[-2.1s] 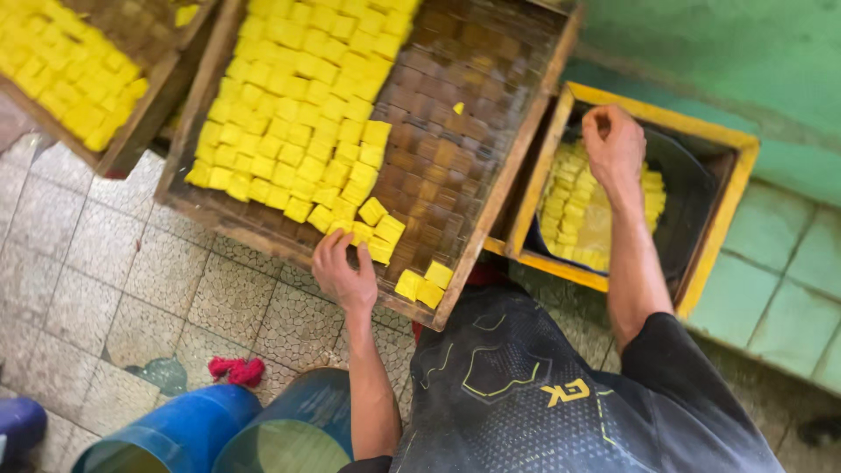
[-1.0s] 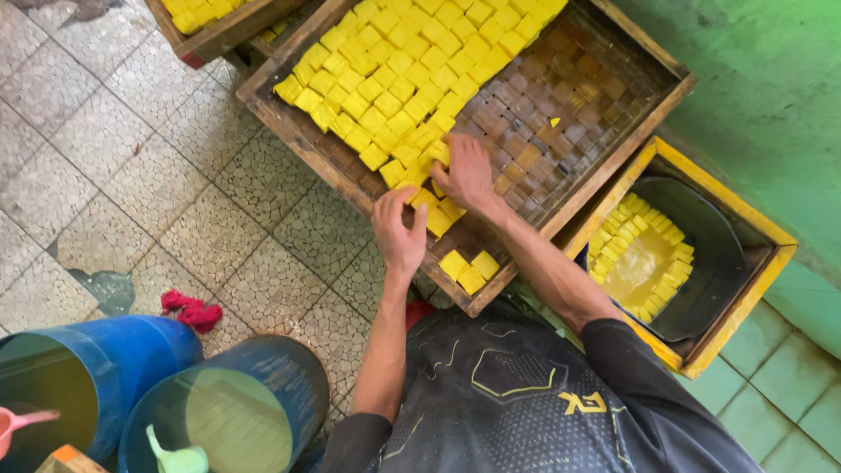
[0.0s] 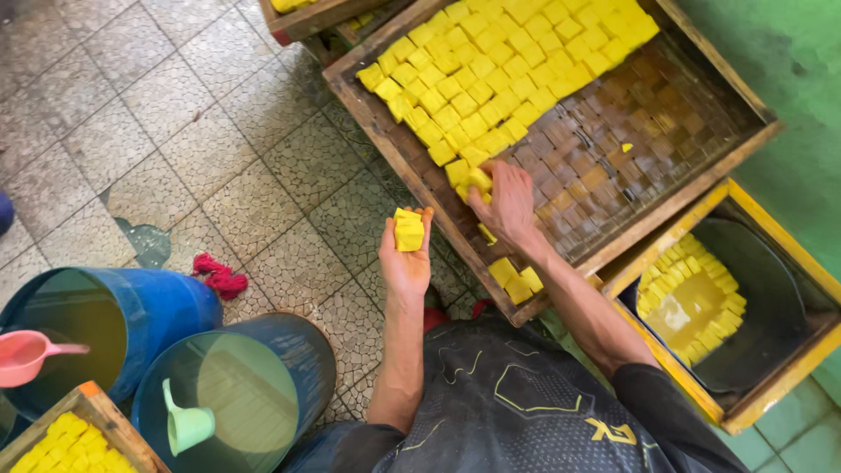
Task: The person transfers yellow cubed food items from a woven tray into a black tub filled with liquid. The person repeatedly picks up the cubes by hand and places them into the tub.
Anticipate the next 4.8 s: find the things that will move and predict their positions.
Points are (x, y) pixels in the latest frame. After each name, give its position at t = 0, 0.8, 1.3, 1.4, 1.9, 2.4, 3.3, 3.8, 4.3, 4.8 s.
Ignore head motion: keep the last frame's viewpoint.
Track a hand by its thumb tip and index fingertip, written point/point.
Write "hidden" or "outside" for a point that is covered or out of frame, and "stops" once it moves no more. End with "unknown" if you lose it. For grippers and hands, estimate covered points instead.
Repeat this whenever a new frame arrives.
bunch of yellow tofu cubes: (409, 230) (461, 221) (681, 296) (690, 307) hidden hidden hidden hidden hidden hidden
bunch of yellow tofu cubes: hidden (527, 207) (527, 207) (527, 207) (527, 207) (447, 198) (476, 221) (726, 271) hidden hidden
single yellow tofu cube: hidden hidden hidden hidden hidden hidden hidden (502, 235) (546, 223) (756, 276)
left hand: (387, 222)/(405, 212) (437, 200)/(481, 181) (536, 210)/(529, 187) (523, 207)/(515, 189) (520, 195)/(546, 176) (449, 208)/(440, 185) (451, 204)/(469, 193) (520, 236)/(504, 212) (553, 231)/(554, 206) (620, 238)/(623, 218)
right hand: (471, 194)/(482, 172) (488, 257)/(514, 197) (696, 284)/(727, 280) (697, 297)/(738, 294) (656, 239)/(662, 234) (498, 233)/(510, 216) (491, 234)/(503, 203) (705, 279)/(744, 264) (736, 268)/(747, 253) (744, 277)/(763, 266)

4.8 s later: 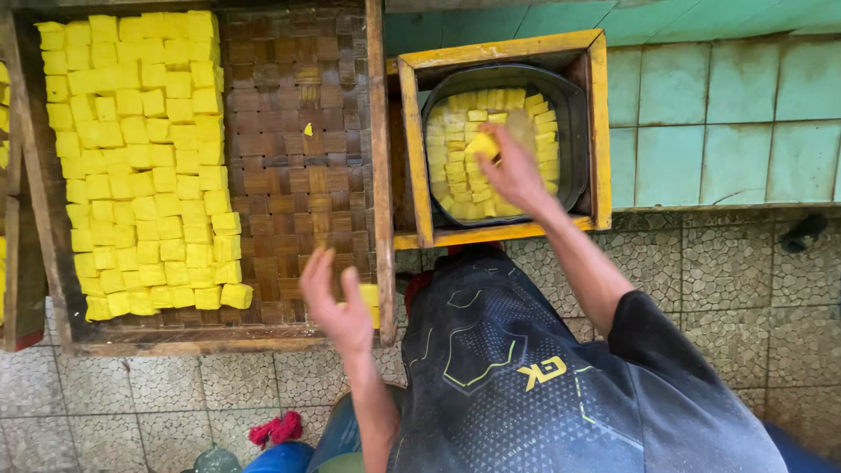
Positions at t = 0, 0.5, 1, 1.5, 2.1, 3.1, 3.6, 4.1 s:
single yellow tofu cube: (484, 145) (507, 104) hidden hidden hidden hidden hidden hidden
bunch of yellow tofu cubes: hidden hidden hidden hidden hidden (118, 5) (175, 176) (205, 232)
left hand: (348, 269)/(331, 254) (293, 337)/(277, 354) (329, 295)/(322, 297) (282, 327)/(237, 352) (225, 252)/(176, 236) (214, 245)/(190, 231) (162, 192)/(163, 178) (173, 234)/(192, 208)
right hand: (477, 156)/(480, 129) (508, 118)/(500, 101) (503, 123)/(493, 106) (504, 124)/(489, 109) (346, 60)/(340, 42) (99, 5)/outside (174, 172)/(137, 143) (154, 51)/(148, 30)

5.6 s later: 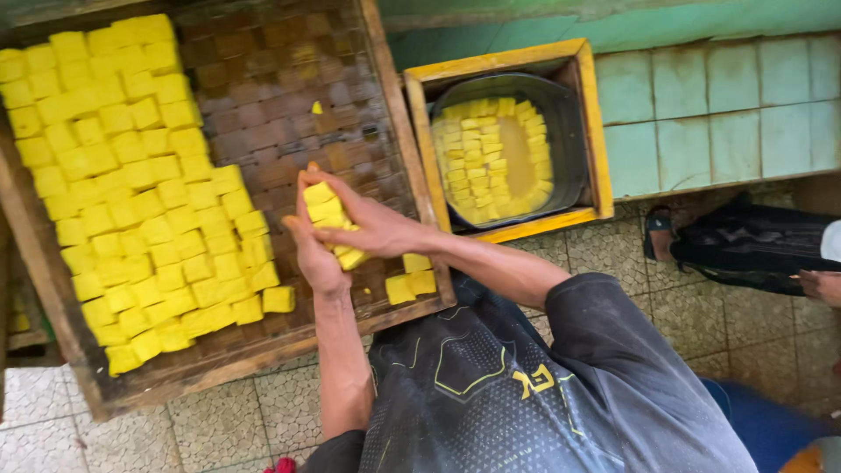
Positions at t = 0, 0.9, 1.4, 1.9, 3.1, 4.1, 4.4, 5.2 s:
bunch of yellow tofu cubes: hidden (236, 159) (226, 166) (250, 220) hidden hidden hidden hidden
bunch of yellow tofu cubes: hidden hidden hidden hidden hidden (114, 12) (121, 18) (214, 261)
left hand: (294, 221)/(309, 177) (292, 278)/(267, 277) (277, 292)/(253, 291) (283, 295)/(265, 293) (284, 262)/(268, 263) (256, 263)/(241, 261) (255, 263)/(241, 261) (185, 267)/(199, 239)
right hand: (328, 234)/(317, 173) (450, 105)/(438, 79) (225, 176)/(220, 161) (249, 223)/(241, 202) (486, 75)/(479, 57) outside (102, 28)/(98, 3) (125, 92)/(126, 76)

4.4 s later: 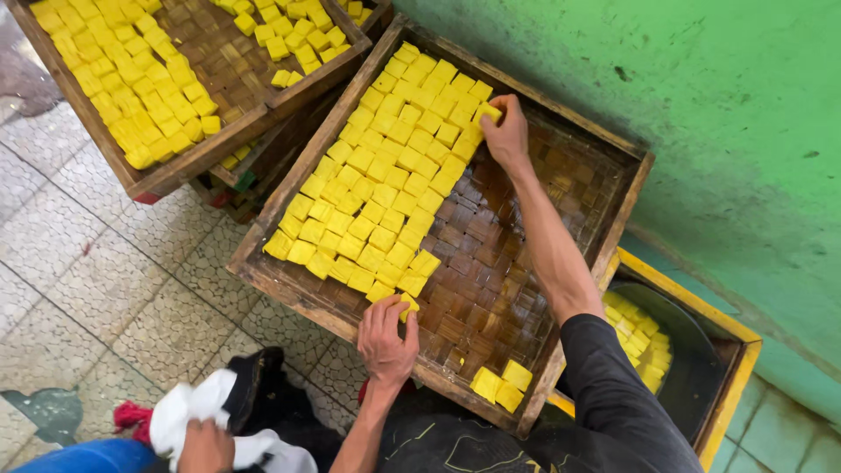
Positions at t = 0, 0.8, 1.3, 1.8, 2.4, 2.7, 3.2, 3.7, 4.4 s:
bunch of yellow tofu cubes: (488, 116) (378, 280) (364, 291) (345, 286) (511, 333) (573, 348) hidden hidden hidden
bunch of yellow tofu cubes: hidden hidden hidden hidden hidden hidden (447, 201) (411, 194) (594, 280)
left hand: (412, 314)/(406, 304) (361, 268)/(383, 256) (342, 279)/(360, 269) (313, 293)/(330, 265) (473, 317)/(485, 297) (412, 309)/(414, 298) (398, 313)/(384, 299) (381, 306)/(369, 294) (376, 305)/(369, 297)
right hand: (474, 113)/(484, 100) (444, 147)/(451, 138) (423, 180)/(432, 165) (359, 295)/(360, 267) (518, 331)/(526, 300) (571, 353)/(588, 335) (597, 295)/(606, 279) (405, 194)/(423, 176) (578, 284)/(610, 259)

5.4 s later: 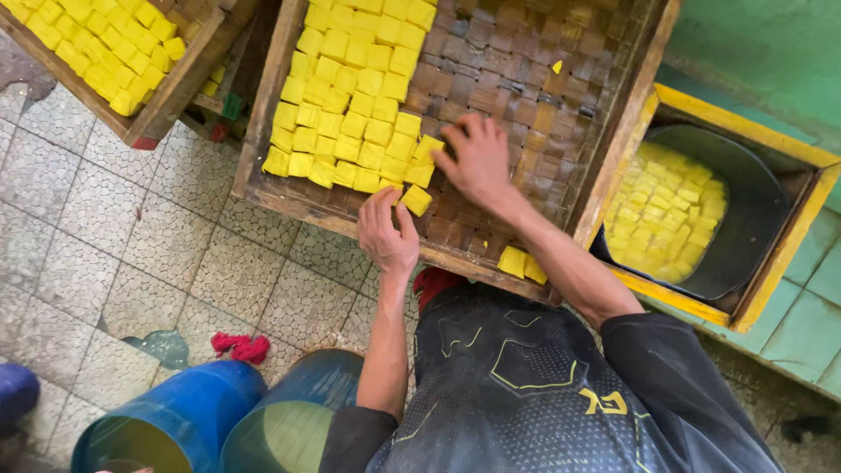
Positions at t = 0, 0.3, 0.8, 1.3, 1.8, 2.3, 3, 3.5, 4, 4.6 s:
bunch of yellow tofu cubes: hidden hidden (372, 170) (361, 195) (343, 183) (361, 140) (646, 158) (615, 145) (595, 148) hidden
left hand: (402, 202)/(396, 191) (399, 202)/(391, 193) (344, 187)/(327, 171) (338, 184)/(362, 172) (323, 168)/(335, 158) (313, 135)/(358, 115) (479, 209)/(494, 197) (370, 132)/(378, 122) (354, 74)/(355, 64) (293, 133)/(284, 112)
right hand: (442, 154)/(450, 138) (404, 131)/(410, 111) (372, 190)/(367, 153) outside outside (366, 182)/(372, 135) (634, 142)/(647, 135) (589, 162)/(638, 119) (602, 156)/(624, 146) outside

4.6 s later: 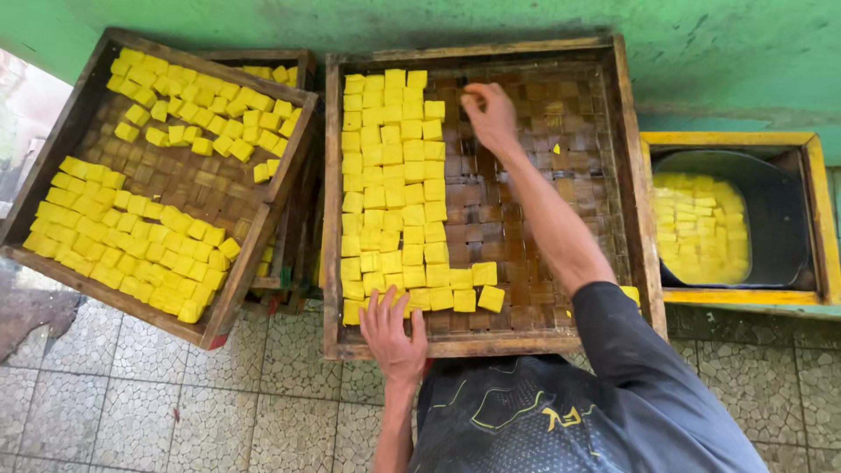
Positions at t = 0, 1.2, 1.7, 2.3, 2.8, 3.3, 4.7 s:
bunch of yellow tofu cubes: hidden (406, 260) (387, 275) (430, 246) (612, 247) (705, 175) hidden
left hand: (417, 310)/(405, 295) (384, 248)/(400, 238) (369, 270)/(387, 256) (379, 251)/(398, 230) (589, 232)/(594, 212) (510, 258)/(511, 247) (398, 288)/(387, 271)
right hand: (458, 96)/(464, 85) (413, 193)/(413, 170) (431, 210)/(433, 186) (450, 275)/(451, 239) (607, 236)/(611, 204) (702, 160)/(736, 162) (442, 269)/(453, 241)

